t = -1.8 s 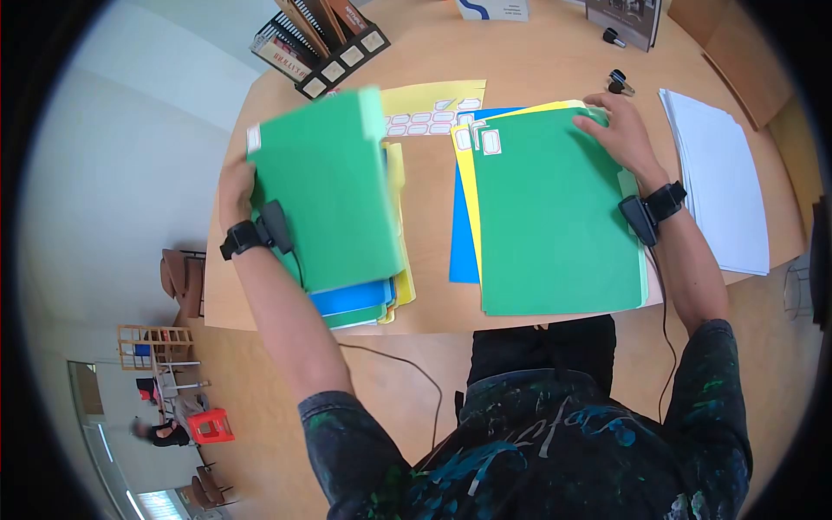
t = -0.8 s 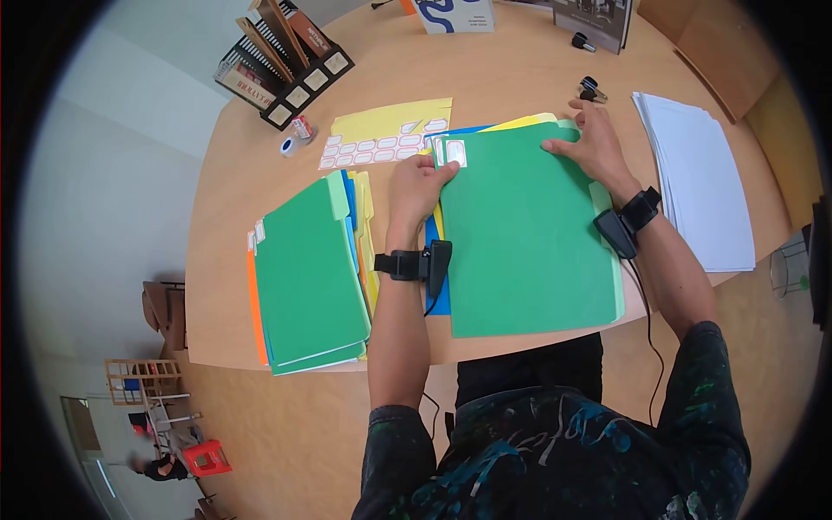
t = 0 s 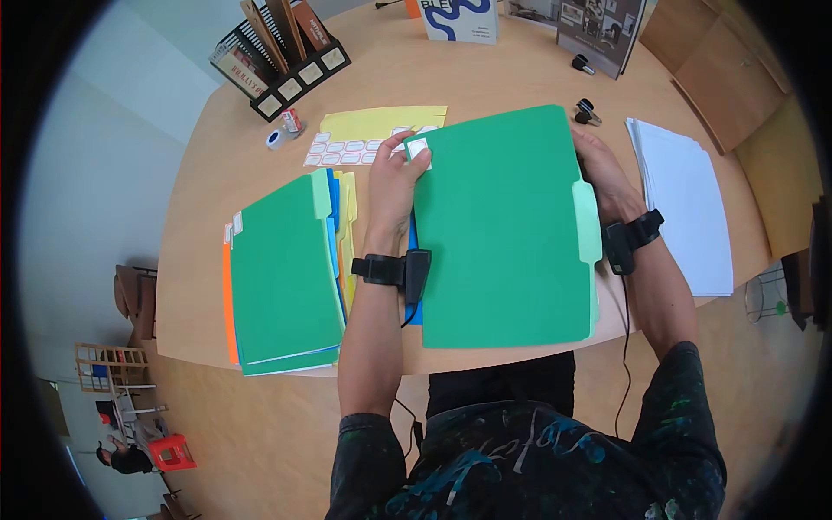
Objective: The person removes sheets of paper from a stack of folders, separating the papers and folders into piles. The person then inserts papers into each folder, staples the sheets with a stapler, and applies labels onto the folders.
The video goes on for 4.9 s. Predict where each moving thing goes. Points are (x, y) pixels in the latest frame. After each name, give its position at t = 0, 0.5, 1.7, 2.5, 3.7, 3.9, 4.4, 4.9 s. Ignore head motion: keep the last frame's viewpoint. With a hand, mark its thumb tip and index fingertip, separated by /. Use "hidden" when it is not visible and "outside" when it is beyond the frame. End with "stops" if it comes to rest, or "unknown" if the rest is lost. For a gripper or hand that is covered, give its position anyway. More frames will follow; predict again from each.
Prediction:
green file folder: (504, 234) (508, 244) (444, 261) stops
white paper sheets: hidden hidden (689, 206) (511, 166) (520, 251) stops
small black stapler: (586, 112) (586, 112) (586, 112) (586, 112) (586, 112) (586, 112) (542, 99) (516, 104)
left hand: (429, 150)/(415, 134) (440, 151)/(438, 144) (385, 155)/(403, 159) (345, 170)/(360, 170) (353, 173)/(368, 171) (359, 170)/(374, 168) stops
right hand: (561, 129)/(545, 131) (544, 154)/(538, 146) (647, 141)/(657, 151) (561, 213)/(547, 202) (524, 229)/(511, 162) (567, 115)/(581, 90) (531, 112)/(543, 98) (500, 119)/(512, 102)

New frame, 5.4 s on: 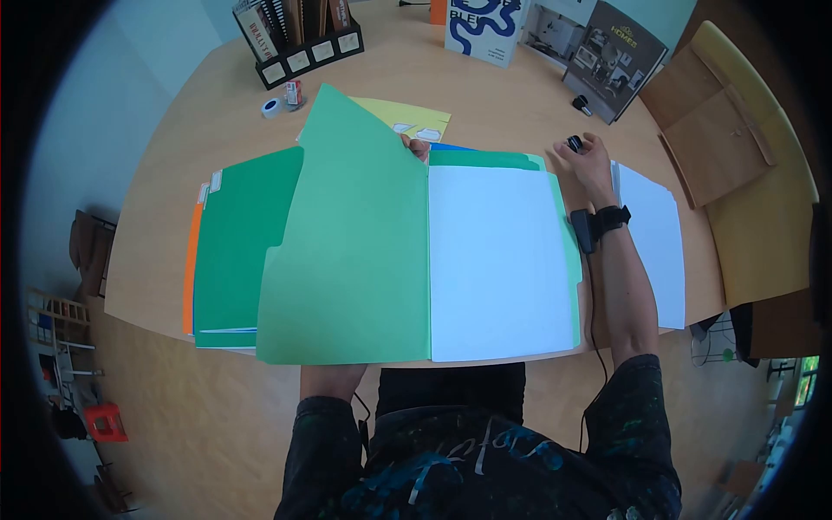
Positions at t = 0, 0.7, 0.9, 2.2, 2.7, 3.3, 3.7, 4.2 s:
green file folder: (426, 260) (423, 257) (511, 255) (492, 262) (496, 253) (321, 167) (255, 240) (265, 246)
left hand: (389, 144)/(403, 145) (451, 149)/(445, 145) (453, 164)/(435, 138) (430, 145)/(435, 162) (447, 175)/(448, 167) (222, 89)/(225, 81) (201, 190)/(191, 184) (430, 152)/(396, 141)
right hand: (563, 142)/(581, 138) (525, 198)/(544, 190) (540, 184)/(545, 181) (444, 168)/(450, 149) (526, 139)/(523, 141) (534, 177)/(546, 161) (524, 182)/(540, 159) (533, 176)/(544, 166)

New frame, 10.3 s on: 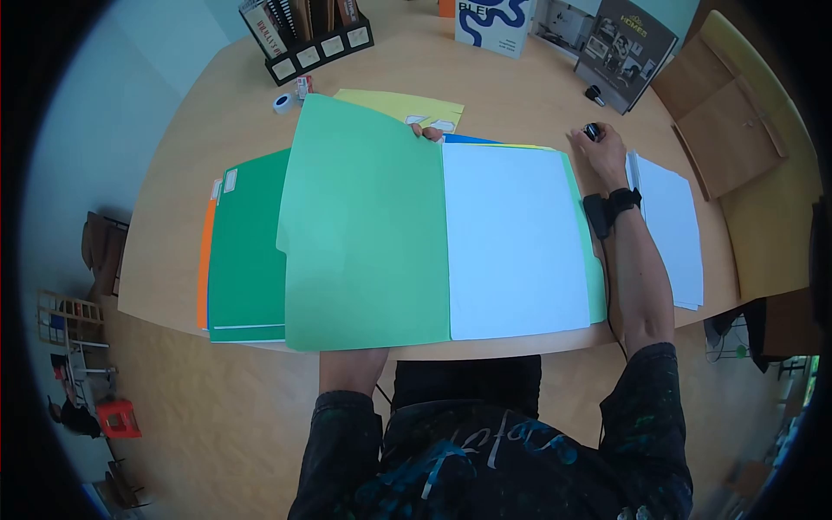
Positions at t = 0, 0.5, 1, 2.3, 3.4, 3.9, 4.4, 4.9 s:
green file folder: hidden hidden (457, 233) (510, 243) (257, 207) (250, 235) stops
green file folder: hidden hidden hidden hidden (500, 240) (500, 240) (515, 253) (509, 235)
right hand: (577, 132)/(598, 128) (526, 219)/(526, 174) (528, 221)/(528, 173) (454, 140)/(450, 128) (547, 180)/(557, 151) (548, 172)/(557, 155) (567, 148)/(564, 148) (606, 137)/(598, 135)

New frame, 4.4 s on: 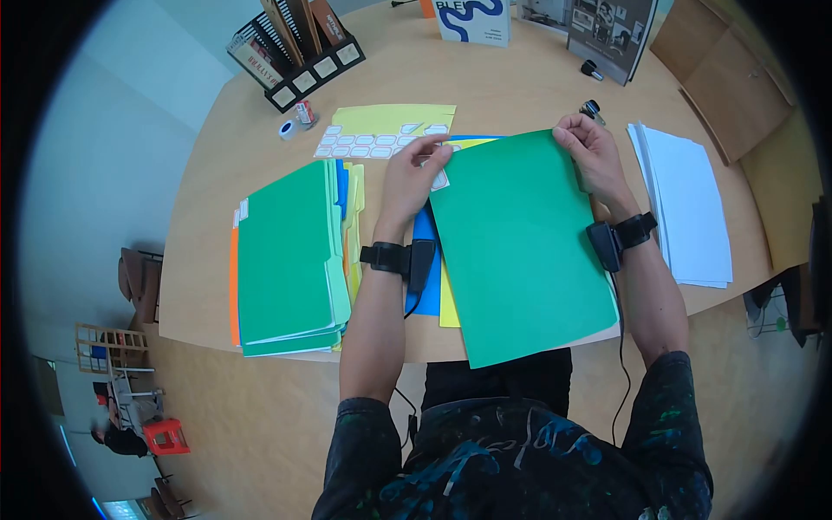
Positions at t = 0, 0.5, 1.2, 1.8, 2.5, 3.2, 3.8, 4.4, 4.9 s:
green file folder: (523, 247) (516, 230) (442, 257) (447, 255) (447, 256) (443, 253) (447, 254) stops
white paper sheets: hidden hidden (687, 206) (683, 198) (683, 198) (510, 230) (515, 248) stops
small black stapler: (591, 110) (591, 110) (591, 110) (591, 110) (591, 110) (591, 110) (591, 110) (591, 110) (567, 102)
left hand: (449, 149)/(446, 139) (423, 141)/(433, 150) (405, 143)/(423, 141) (405, 147)/(420, 144) (408, 147)/(420, 144) (402, 153)/(410, 148) (413, 154)/(419, 149) (430, 150)/(432, 144) (427, 143)/(428, 134)
right hand: (558, 131)/(556, 132) (601, 113)/(595, 111) (651, 154)/(656, 155) (632, 147)/(636, 146) (643, 144)/(651, 147) (549, 256)/(542, 252) (526, 257)/(505, 194) (563, 131)/(568, 113) (555, 112)/(569, 100)

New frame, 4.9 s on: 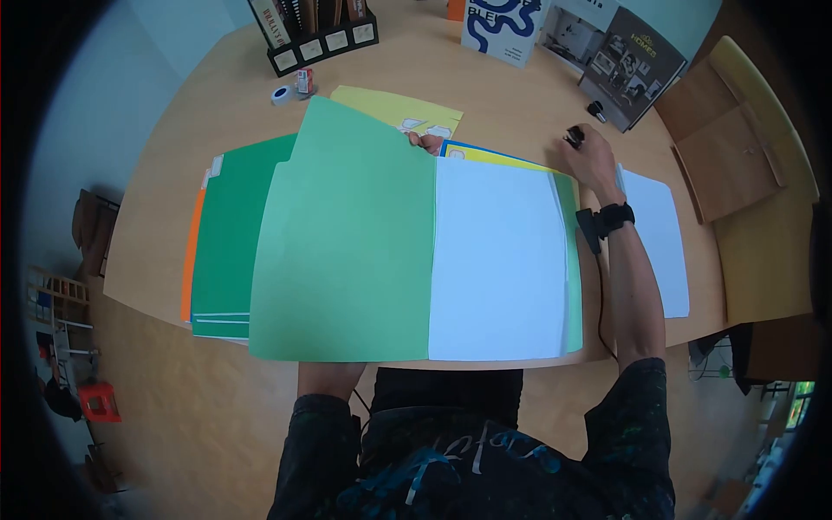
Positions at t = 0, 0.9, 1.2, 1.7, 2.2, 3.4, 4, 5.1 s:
green file folder: (430, 253) (429, 257) (428, 254) (486, 255) (502, 252) (486, 253) (490, 230) (271, 230)
small black stapler: (573, 136) (590, 147) stops
left hand: (438, 142)/(438, 134) (443, 153)/(439, 142) (455, 153)/(449, 141) (463, 156)/(453, 142) (446, 175)/(440, 156) (465, 180)/(466, 170) (450, 154)/(450, 146) (277, 98)/(273, 96)
right hand: (560, 143)/(574, 135) (572, 145)/(590, 144) (592, 140)/(619, 138) (535, 206)/(551, 199) (569, 173)/(566, 169) (472, 146)/(476, 144) (579, 165)/(570, 168) (563, 171)/(566, 166)

